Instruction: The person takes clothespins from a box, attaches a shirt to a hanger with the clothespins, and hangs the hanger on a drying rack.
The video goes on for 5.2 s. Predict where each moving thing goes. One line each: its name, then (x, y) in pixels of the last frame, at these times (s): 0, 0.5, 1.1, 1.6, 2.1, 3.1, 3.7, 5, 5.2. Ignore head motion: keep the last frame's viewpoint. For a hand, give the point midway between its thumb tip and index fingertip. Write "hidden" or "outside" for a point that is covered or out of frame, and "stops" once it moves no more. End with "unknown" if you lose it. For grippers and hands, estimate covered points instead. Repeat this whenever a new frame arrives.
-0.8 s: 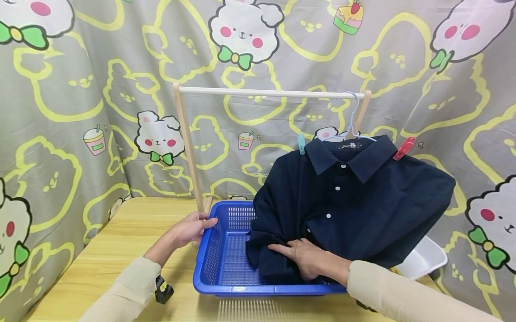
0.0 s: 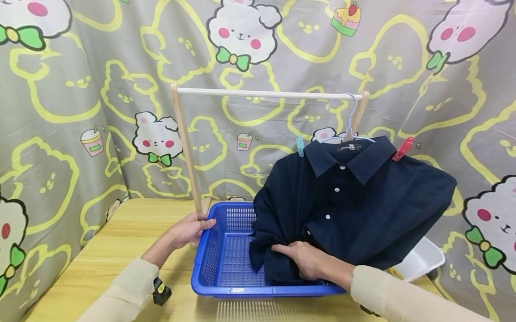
blue plastic basket: (261, 256) (261, 256) (262, 255) (262, 255) (263, 255) (268, 253) (262, 254) (215, 253) (210, 254)
navy shirt pinned to a hanger: (349, 211) (349, 211) (350, 211) (348, 210) (347, 210) (358, 204) (359, 202) (357, 203) (356, 206)
left hand: (215, 225) (216, 224) (215, 225) (215, 225) (215, 225) (214, 225) (207, 226) (161, 223) (158, 224)
right hand: (287, 261) (288, 265) (289, 266) (291, 263) (292, 248) (309, 206) (315, 195) (316, 201) (313, 209)

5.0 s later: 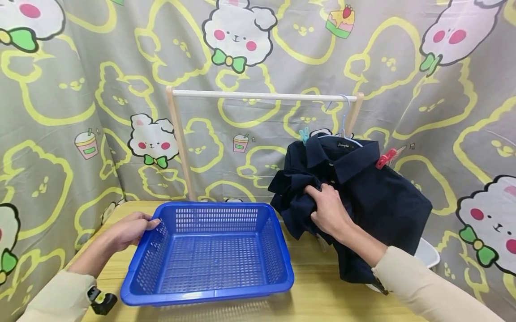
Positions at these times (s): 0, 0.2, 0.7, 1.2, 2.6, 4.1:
blue plastic basket: (211, 256) (207, 256) (204, 257) (203, 257) (220, 255) (222, 256)
navy shirt pinned to a hanger: (352, 204) (352, 207) (353, 212) (353, 214) stops
left hand: (157, 226) (154, 227) (151, 227) (151, 226) (168, 225) (166, 219)
right hand: (313, 202) (309, 210) (301, 234) (297, 260) (297, 280) (299, 247)

